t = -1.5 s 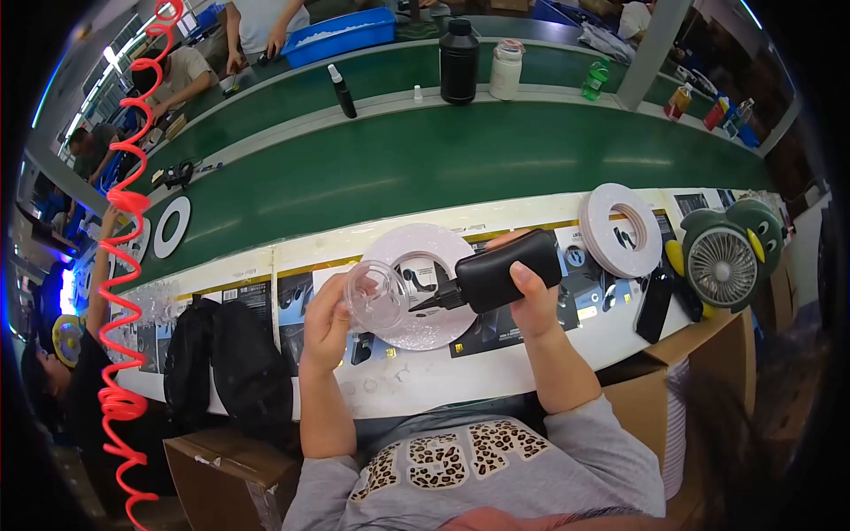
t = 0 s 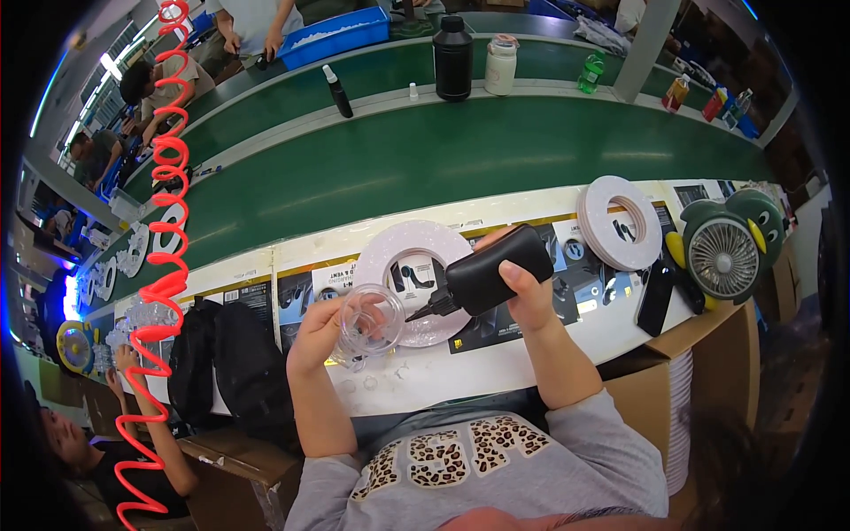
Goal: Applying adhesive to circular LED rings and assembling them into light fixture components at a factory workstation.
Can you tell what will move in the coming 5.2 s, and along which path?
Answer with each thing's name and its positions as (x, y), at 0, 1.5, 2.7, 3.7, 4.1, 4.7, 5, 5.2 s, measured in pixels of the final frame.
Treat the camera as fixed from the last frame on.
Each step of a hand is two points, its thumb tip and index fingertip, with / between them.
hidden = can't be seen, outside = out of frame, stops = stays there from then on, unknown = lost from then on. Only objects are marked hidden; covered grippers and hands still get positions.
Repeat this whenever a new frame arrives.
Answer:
clear plastic cup-shaped part: (369, 323) (376, 355) (389, 369) (399, 369) (402, 370) (393, 370) (390, 370) (387, 369)
left hand: (346, 306)/(375, 299) (361, 333)/(393, 344) (374, 347)/(403, 359) (385, 345)/(415, 353) (388, 346)/(414, 357) (381, 347)/(408, 357) (375, 348)/(404, 356) (372, 347)/(399, 354)
right hand: (501, 269)/(485, 245) (499, 277)/(481, 250) (499, 284)/(477, 258) stops

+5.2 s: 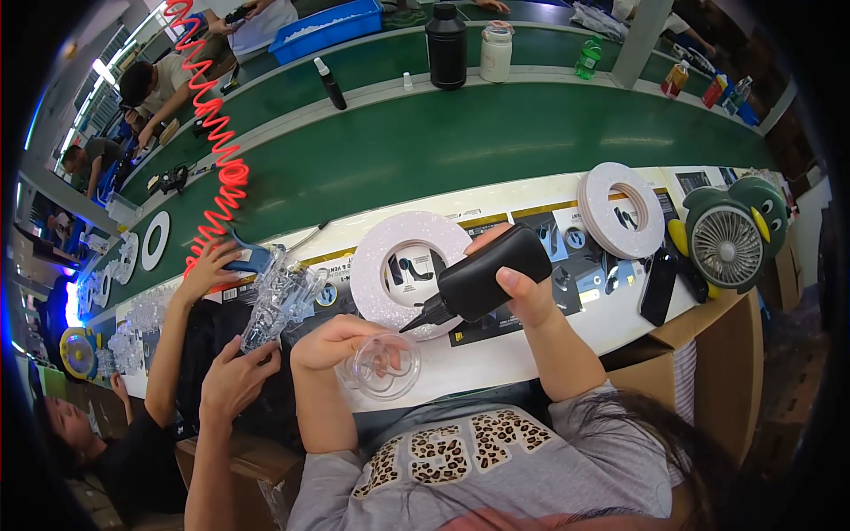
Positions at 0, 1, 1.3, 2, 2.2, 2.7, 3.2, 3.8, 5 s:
black glue squeeze bottle: (491, 273) (491, 275) (493, 273) (495, 281) (491, 284) (487, 284) (495, 270) (520, 190) (516, 217)
clear plastic cup-shaped part: (384, 365) (365, 348) (367, 341) (366, 320) (365, 319) (365, 319) (358, 317) (328, 289) (430, 240)
left hand: (368, 344)/(397, 349) (348, 324)/(381, 337) (350, 316)/(385, 329) (350, 302)/(385, 308) (348, 301)/(384, 303) (348, 302)/(383, 305) (338, 300)/(379, 303) (308, 284)/(344, 258) (289, 317)/(252, 293)
right hand: (496, 278)/(474, 245) (498, 278)/(474, 249) (501, 273)/(479, 244) (518, 277)/(487, 244) (510, 285)/(478, 251) (504, 287)/(473, 251) (515, 272)/(484, 236) (535, 211)/(540, 160) (413, 291)/(410, 255)

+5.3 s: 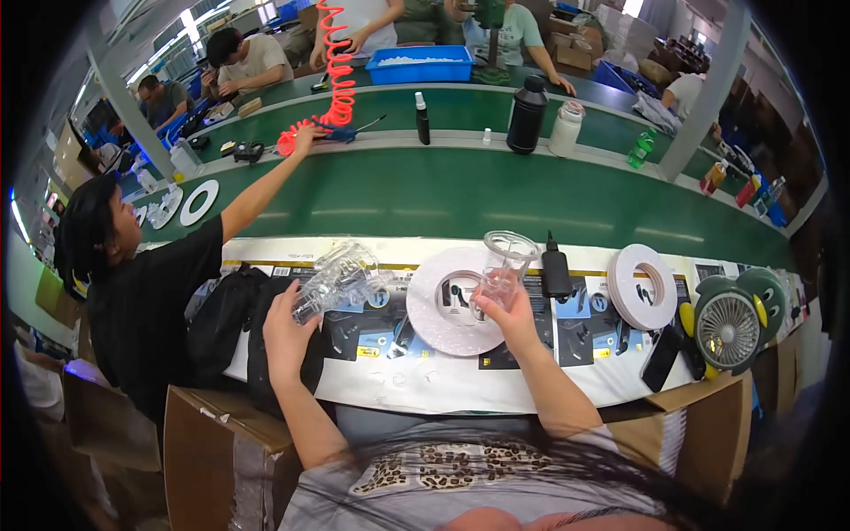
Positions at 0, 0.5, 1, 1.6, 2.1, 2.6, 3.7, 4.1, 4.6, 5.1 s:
black glue squeeze bottle: (555, 272) (555, 272) (555, 272) (555, 272) (555, 272) (555, 272) (555, 272) (547, 265) (544, 262) (558, 240)
clear plastic cup-shaped part: (505, 267) (502, 263) (462, 281) (452, 288) (449, 295) (452, 320) (443, 146) (363, 185) stops
clear plastic rocket-shaped body: (337, 279) (326, 204) (381, 225) (403, 235) (408, 249) (387, 279) (382, 151) (313, 193) stops
left hand: (315, 322)/(298, 286) (261, 214)/(242, 201) (316, 166)/(328, 158) (348, 162)/(353, 151) (353, 179)/(353, 160) (349, 240)/(349, 177) (423, 172)/(437, 131) (353, 199)/(366, 170) (394, 192)/(388, 151) (376, 249)/(364, 223)
right hand: (475, 300)/(485, 276) (482, 299)/(491, 265) (463, 315)/(467, 275) (456, 327)/(455, 284) (455, 335)/(454, 290) (447, 359)/(443, 316) (527, 278)/(546, 257) (543, 262)/(553, 248) (536, 278)/(555, 255) (566, 245)/(566, 233)

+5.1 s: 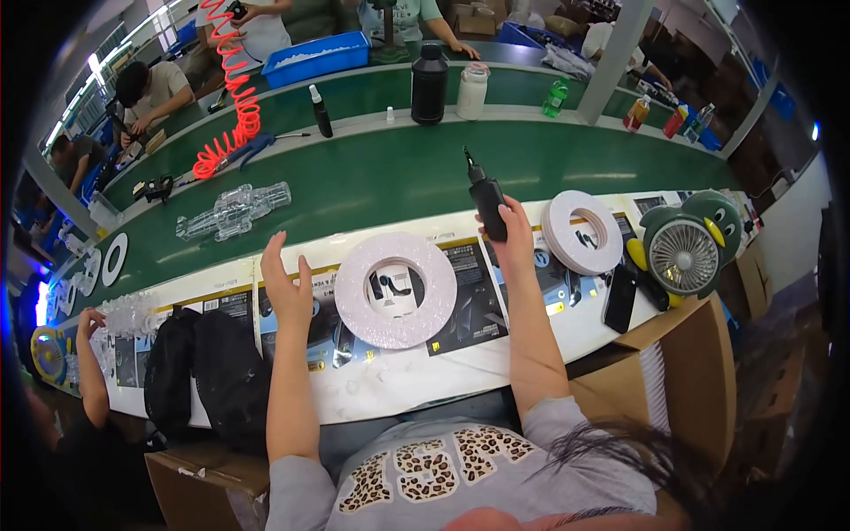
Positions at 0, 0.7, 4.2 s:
black glue squeeze bottle: (489, 206) (522, 225) (485, 253)
right hand: (497, 209)/(495, 197) (530, 216)/(533, 204) (470, 247)/(483, 238)

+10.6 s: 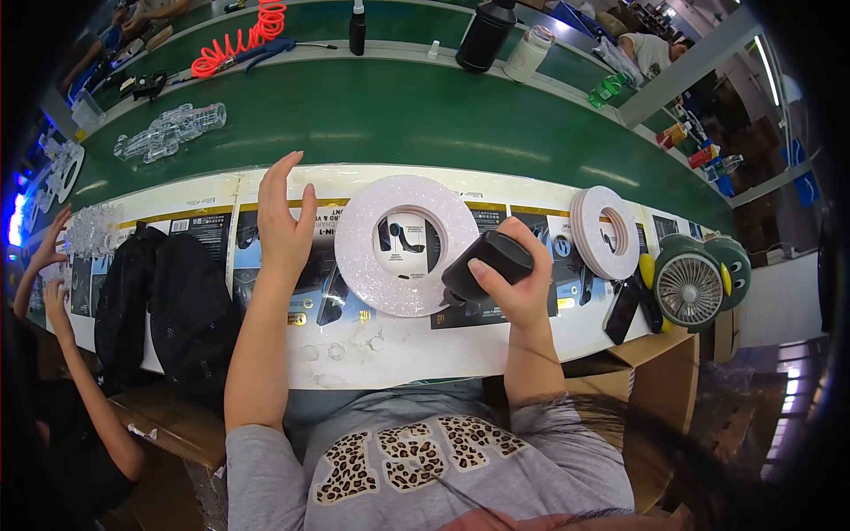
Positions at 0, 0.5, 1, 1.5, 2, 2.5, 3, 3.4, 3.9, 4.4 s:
black glue squeeze bottle: (485, 267) (481, 267) (483, 266) (513, 230) (455, 207) (395, 202) (396, 200) (396, 198) (358, 219) hidden
right hand: (471, 265)/(486, 251) (467, 267)/(481, 251) (468, 264)/(483, 251) (529, 211)/(523, 196) (504, 152)/(474, 168) (424, 129)/(403, 169) unknown

